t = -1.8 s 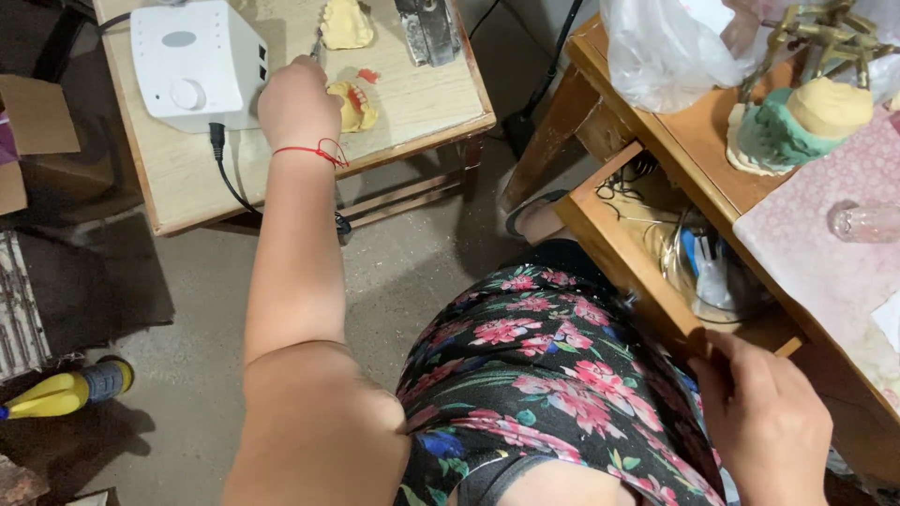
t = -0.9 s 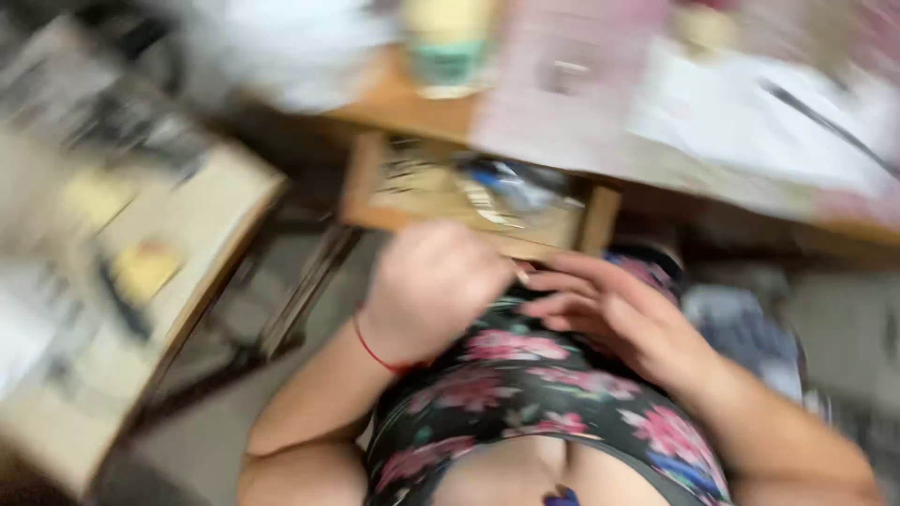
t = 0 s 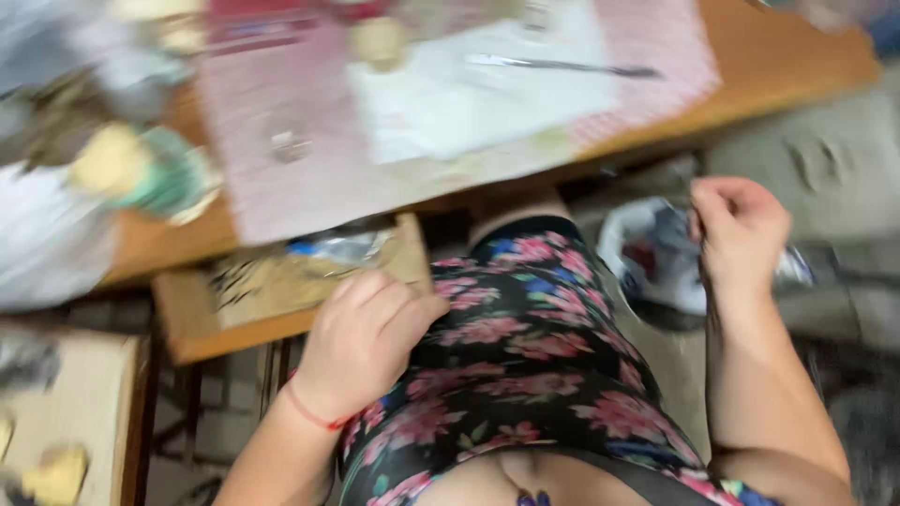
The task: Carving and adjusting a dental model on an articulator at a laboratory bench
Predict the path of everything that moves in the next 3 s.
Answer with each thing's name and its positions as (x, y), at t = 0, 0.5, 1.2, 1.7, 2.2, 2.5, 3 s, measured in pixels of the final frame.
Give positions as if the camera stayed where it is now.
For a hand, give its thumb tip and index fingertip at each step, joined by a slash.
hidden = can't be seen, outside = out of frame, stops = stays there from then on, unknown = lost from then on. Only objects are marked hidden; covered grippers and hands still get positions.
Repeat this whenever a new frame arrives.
wooden drawer: (292, 288) (293, 281) (327, 298) (310, 292) (300, 244) (390, 215) (390, 215)
small jar with beige lid: (380, 44) (380, 44) (380, 44) (380, 44) (380, 44) (384, 37) (374, 78)
left hand: (420, 306)/(440, 302) (306, 304)/(261, 335) (295, 377)/(255, 354) (295, 372)/(257, 348) (258, 269)/(231, 267) (222, 268)/(185, 267) outside
right hand: (693, 190)/(692, 193) (305, 174)/(281, 76) (220, 301)/(208, 301) (488, 29)/outside (426, 63)/(438, 28) (375, 65)/(407, 31) (355, 105)/(399, 79)

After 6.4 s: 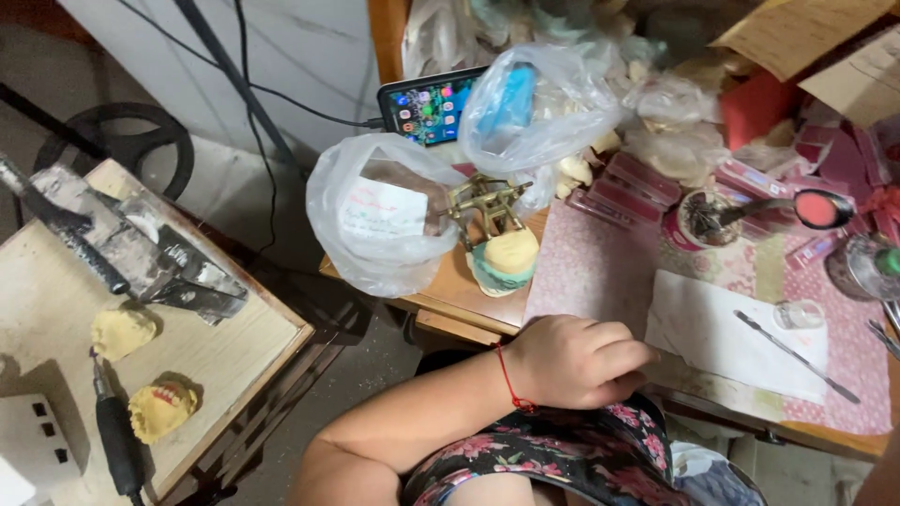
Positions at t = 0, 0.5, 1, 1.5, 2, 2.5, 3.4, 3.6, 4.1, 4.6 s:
small clear glass cup: (797, 315) (797, 315) (797, 315) (797, 315) (797, 315) (797, 315) (797, 315) (794, 318) (830, 302) (834, 305)
metal wax spatula: (796, 356) (796, 356) (796, 356) (796, 356) (796, 356) (796, 356) (776, 347) (783, 319) (816, 297) (825, 461)
clear plastic bag: (537, 110) (537, 110) (551, 108) (543, 132) (552, 138) stops
left hand: (646, 374)/(642, 358) (640, 382)/(646, 357) (540, 149)/(524, 171) (611, 242)/(567, 162) (610, 245)/(562, 145) (624, 346)/(604, 272) (708, 336)/(715, 287) (705, 335)/(697, 284) (707, 327)/(675, 286) (843, 469)/(798, 464)

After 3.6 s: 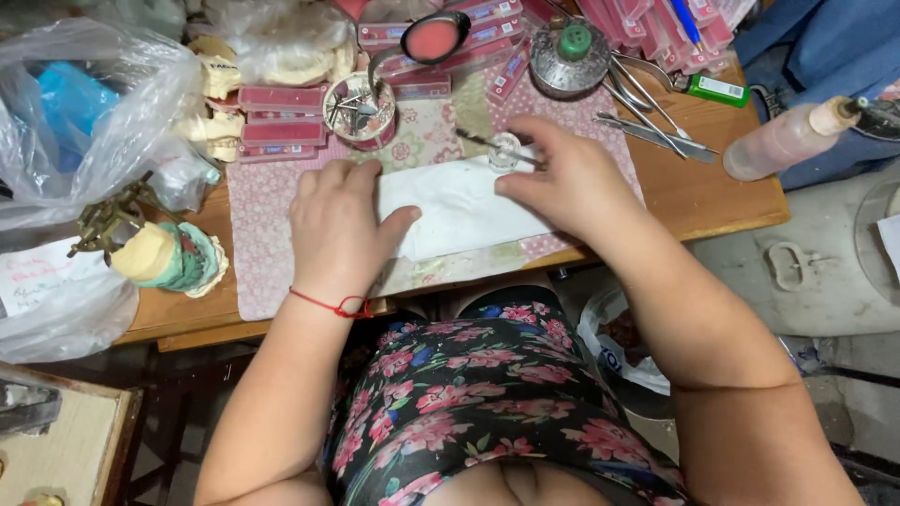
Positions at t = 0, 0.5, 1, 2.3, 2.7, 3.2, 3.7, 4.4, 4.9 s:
small clear glass cup: (506, 149) (539, 112) stops
metal wax spatula: (515, 152) (532, 111) (519, 284) (636, 203) (635, 184) stops
folded white paper towel: (461, 205) (461, 205) (461, 205) (456, 193) (367, 285) (321, 387) (374, 374) (356, 334) (389, 322)
metal alcohol burner: (568, 60) (568, 60) (568, 60) (568, 60) (575, 65) (602, 35) (480, 199) (464, 196) (464, 196)
green burner cap: (574, 42) (574, 42) (574, 42) (574, 42) (579, 48) (609, 18) (477, 187) (592, 158) (592, 197)
left hand: (410, 216)/(378, 170) (409, 207)/(356, 185) (508, 291)/(473, 306) (406, 210)/(373, 177) (306, 323)/(292, 315) (241, 403)/(227, 407) (300, 380)/(288, 381) (294, 353)/(269, 346) (250, 394)/(201, 399)
right hand: (508, 184)/(515, 131) (528, 133)/(545, 89) (526, 288)/(550, 275) (645, 194)/(636, 190) (576, 113)/(588, 22) (594, 100)/outside (476, 257)/(468, 145) (578, 185)/(585, 141) (443, 288)/(456, 261)

